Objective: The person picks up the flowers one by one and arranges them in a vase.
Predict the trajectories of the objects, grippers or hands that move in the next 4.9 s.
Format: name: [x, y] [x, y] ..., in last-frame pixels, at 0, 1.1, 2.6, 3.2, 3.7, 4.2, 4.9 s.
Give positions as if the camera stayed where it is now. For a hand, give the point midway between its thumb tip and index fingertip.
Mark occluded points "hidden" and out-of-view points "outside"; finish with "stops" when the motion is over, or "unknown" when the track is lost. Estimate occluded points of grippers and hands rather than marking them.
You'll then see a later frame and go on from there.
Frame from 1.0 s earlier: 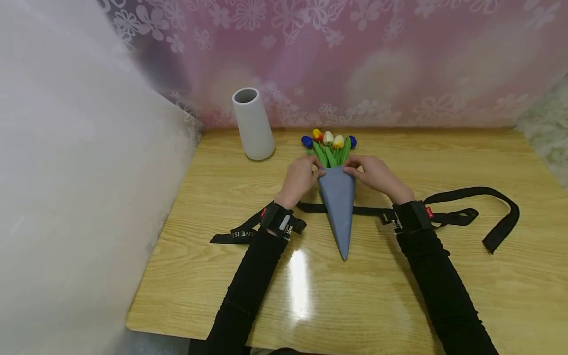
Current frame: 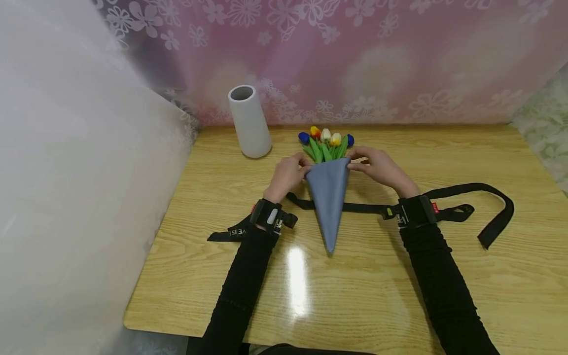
blue-grey wrapping paper: [328, 199] [330, 193] [330, 220] [332, 208] [335, 192] [337, 206] [336, 223]
blue tulip: [343, 155] [339, 168] stops
cream and yellow tulip: [334, 156] [337, 169] stops
left hand: [314, 167] [294, 150] [317, 229] [314, 217] [314, 193] [300, 203] [288, 206]
right hand: [351, 164] [354, 151] [357, 223] [365, 212] [365, 186] [380, 233] [383, 203]

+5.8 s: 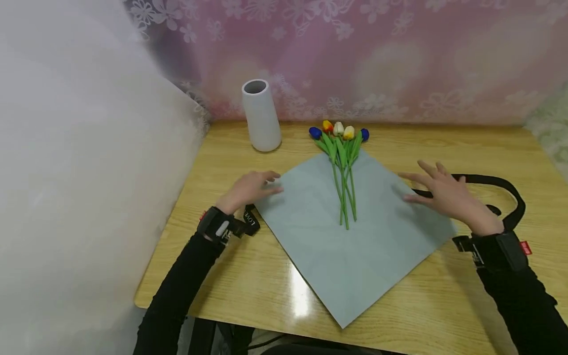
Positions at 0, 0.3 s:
left hand: [285, 179] [255, 106]

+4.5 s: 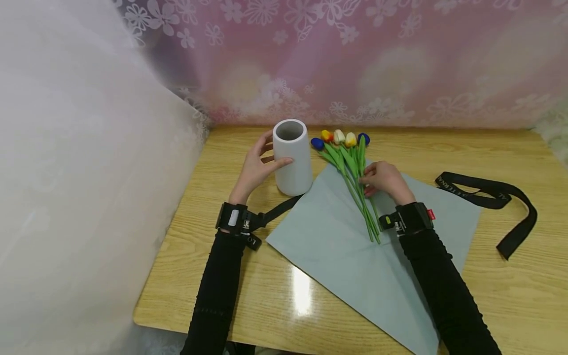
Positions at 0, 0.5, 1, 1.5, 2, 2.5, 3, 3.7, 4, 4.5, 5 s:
blue tulip: [361, 176] [365, 168] [367, 161] [373, 149] [380, 134] [392, 115] [395, 94] [370, 27] [334, 43] [304, 98] [294, 111]
right hand: [365, 178] [368, 174] [371, 166] [375, 154] [381, 140] [388, 126] [386, 109] [353, 47] [322, 67] [303, 108] [300, 120]

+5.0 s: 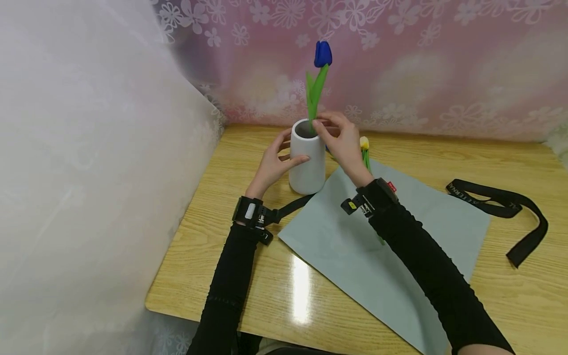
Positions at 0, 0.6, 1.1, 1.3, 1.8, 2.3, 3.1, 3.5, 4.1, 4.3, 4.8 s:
yellow-orange tulip: [358, 172] [358, 172] [358, 172] [358, 172] [358, 172] [358, 172] [357, 175] [357, 173] [353, 166] [351, 162] [355, 149]
right hand: [319, 120] [334, 113] [368, 114] [378, 118] [364, 145] [359, 169] [359, 183] [361, 182] [358, 176] [357, 173] [360, 163]

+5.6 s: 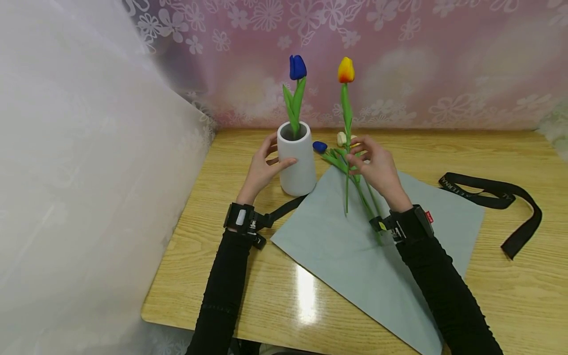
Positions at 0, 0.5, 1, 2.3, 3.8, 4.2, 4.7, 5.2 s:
yellow-orange tulip: [349, 132] [355, 121] [362, 103] [325, 82] [300, 120] stops
right hand: [352, 151] [354, 142] [357, 127] [320, 98] [348, 112] [366, 127] [364, 148] [362, 183]

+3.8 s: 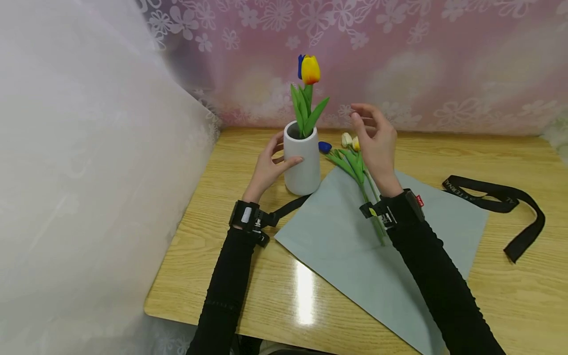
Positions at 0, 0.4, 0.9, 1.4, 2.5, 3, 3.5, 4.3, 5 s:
cream and yellow tulip: [367, 176] [367, 176] [367, 176] [366, 176] [367, 177] [365, 171] [364, 161] [370, 148] [390, 122]
right hand: [356, 113] [373, 128] [369, 149] [366, 184] [368, 188] [369, 180] [369, 172] [374, 160] [387, 138]

